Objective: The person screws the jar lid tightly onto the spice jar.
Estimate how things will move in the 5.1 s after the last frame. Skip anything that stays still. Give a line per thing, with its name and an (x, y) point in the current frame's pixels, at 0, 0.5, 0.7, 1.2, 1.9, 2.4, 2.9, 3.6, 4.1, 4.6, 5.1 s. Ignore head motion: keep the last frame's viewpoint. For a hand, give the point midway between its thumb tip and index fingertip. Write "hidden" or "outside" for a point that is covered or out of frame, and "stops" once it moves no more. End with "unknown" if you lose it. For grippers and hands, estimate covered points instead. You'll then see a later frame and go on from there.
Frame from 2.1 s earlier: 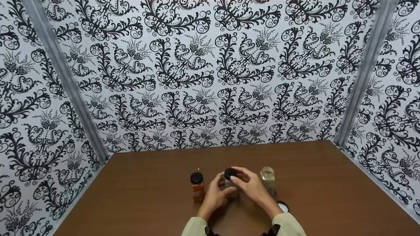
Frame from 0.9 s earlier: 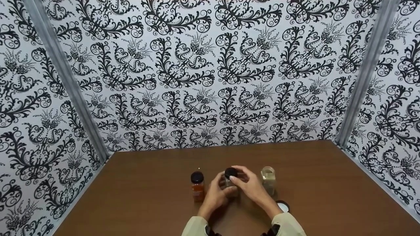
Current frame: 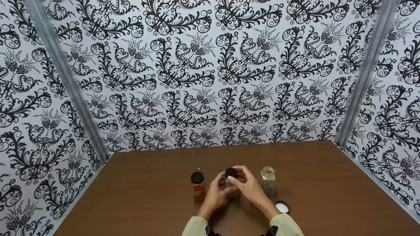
left hand: (235, 181) (235, 181) (235, 181) (235, 181) (234, 174) (236, 166) (241, 163) (256, 163) (267, 167) (269, 174) (268, 182)
right hand: (232, 175) (231, 175) (231, 175) (231, 174) (239, 163) (251, 157) (267, 159) (280, 166) (287, 169) (288, 176) (285, 184)

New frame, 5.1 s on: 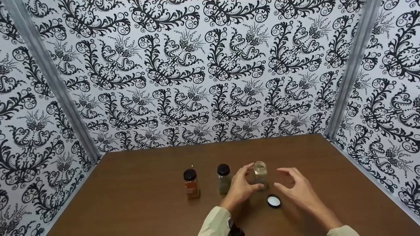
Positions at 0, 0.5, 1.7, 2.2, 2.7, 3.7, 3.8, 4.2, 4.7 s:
black spice jar lid: (274, 201) (274, 201) (274, 199) (275, 198) (272, 183) (264, 165) (263, 163) (260, 161) (260, 160)
right hand: (276, 178) (272, 191) (269, 203) (271, 202) (270, 185) (262, 167) (261, 164) stops

